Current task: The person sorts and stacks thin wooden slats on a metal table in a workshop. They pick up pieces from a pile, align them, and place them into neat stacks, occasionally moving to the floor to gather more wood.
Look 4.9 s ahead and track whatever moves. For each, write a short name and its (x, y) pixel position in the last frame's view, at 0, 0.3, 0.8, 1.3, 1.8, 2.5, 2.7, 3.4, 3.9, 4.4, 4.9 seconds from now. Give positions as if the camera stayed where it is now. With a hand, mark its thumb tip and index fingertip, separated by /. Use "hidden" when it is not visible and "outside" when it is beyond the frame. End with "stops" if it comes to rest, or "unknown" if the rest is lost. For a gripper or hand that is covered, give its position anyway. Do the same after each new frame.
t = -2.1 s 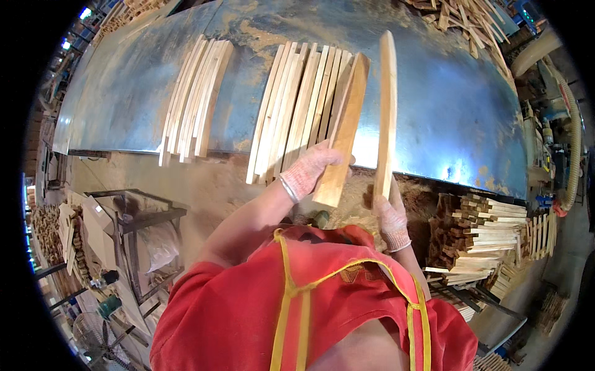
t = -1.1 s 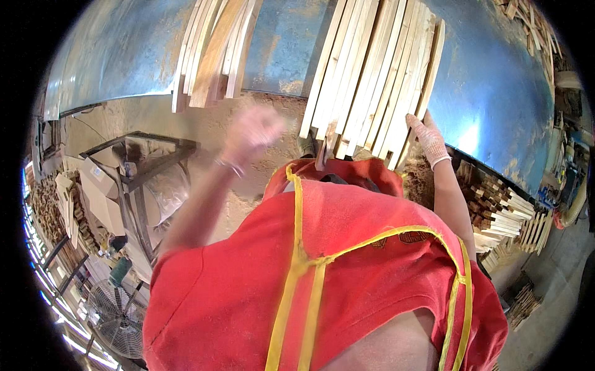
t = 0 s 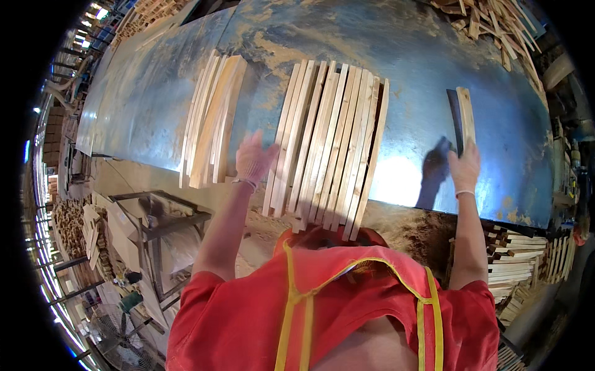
bundle of pale wooden slats: (327, 144) (330, 139) (331, 138) (326, 136) (332, 142) (337, 136) (337, 136) (337, 136) (337, 136) (337, 136) (334, 143)
curved slat with a dark broken end: (467, 130) (463, 160) stops
long tan wooden slat: hidden hidden hidden (334, 141) (334, 141) (319, 114) (303, 77) (300, 78) (334, 89) (369, 101) (378, 144)
left hand: (277, 148)/(263, 133) (299, 133)/(280, 114) (313, 150)/(296, 128) (309, 144)/(290, 129) (320, 146)/(294, 114) (321, 150)/(309, 125) (304, 99)/(305, 90) (286, 47)/(317, 61) (335, 69)/(348, 76) (356, 81)/(346, 77) (309, 132)/(289, 126)
right hand: (450, 151)/(467, 137) (373, 144)/(396, 129) (361, 66)/(366, 52) (353, 63)/(365, 53) (360, 137)/(382, 130) (352, 57)/(363, 38) (346, 123)/(359, 103) (295, 202)/(307, 162) (340, 186)/(362, 154) (359, 175)/(379, 150) (376, 151)/(393, 147)

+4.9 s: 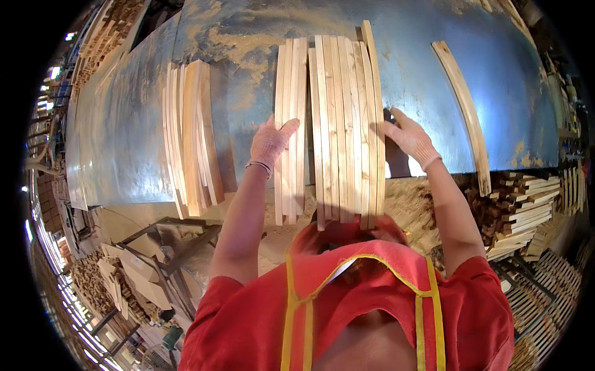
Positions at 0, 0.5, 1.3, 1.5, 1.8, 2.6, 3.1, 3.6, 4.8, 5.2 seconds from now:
bundle of pale wooden slats: (330, 130) (305, 73) (295, 123) (289, 130) (289, 130) (289, 130) (281, 121) (224, 135) stops
curved slat with a dark broken end: (469, 113) (469, 113) (469, 113) (469, 113) (469, 113) (469, 113) (469, 113) (469, 113) (425, 96) (318, 97)
long tan wooden slat: (377, 116) (382, 45) (348, 133) (343, 140) (345, 130) (338, 124) (340, 123) (272, 130) (257, 137) (257, 137)
pale wide wooden slat: hidden hidden hidden hidden (263, 119) (277, 97) (223, 137) stops
left hand: (298, 122)/(273, 120) (275, 84)/(250, 70) (249, 148)/(253, 127) (240, 152)/(239, 127) (278, 168)/(268, 140) (284, 165)/(269, 144) (215, 137)/(197, 135) (193, 165)/(181, 163) (233, 200)/(222, 188) (222, 183)/(206, 176)
right hand: (378, 126)/(393, 115) (356, 79)/(367, 58) (358, 135)/(352, 112) (351, 166)/(356, 148) (340, 195)/(353, 169) (341, 182)/(356, 152) (332, 119)/(348, 100) (266, 148)/(288, 120) (428, 149)/(437, 136) (364, 159)/(374, 131)

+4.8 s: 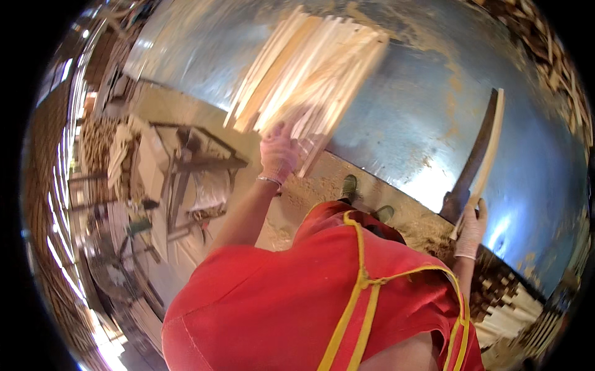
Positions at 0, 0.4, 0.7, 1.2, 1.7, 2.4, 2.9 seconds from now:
curved slat with a dark broken end: (487, 162) (408, 107) (412, 97) (400, 109) (484, 208) (488, 210) hidden
pale wide wooden slat: (321, 85) (321, 85) (344, 69) (396, 126) (482, 231) (483, 235) (510, 239)
left hand: (292, 140)/(290, 125) (291, 121)/(282, 108) (325, 118)/(321, 101) (368, 170)/(374, 171) (427, 234)/(431, 235) (463, 234)/(467, 211) unknown
right hand: (466, 204)/(477, 199) (416, 177)/(435, 162) (398, 178)/(420, 161) (358, 193)/(372, 172) (425, 265)/(439, 252) (429, 257)/(439, 244) (458, 265)/(463, 251)

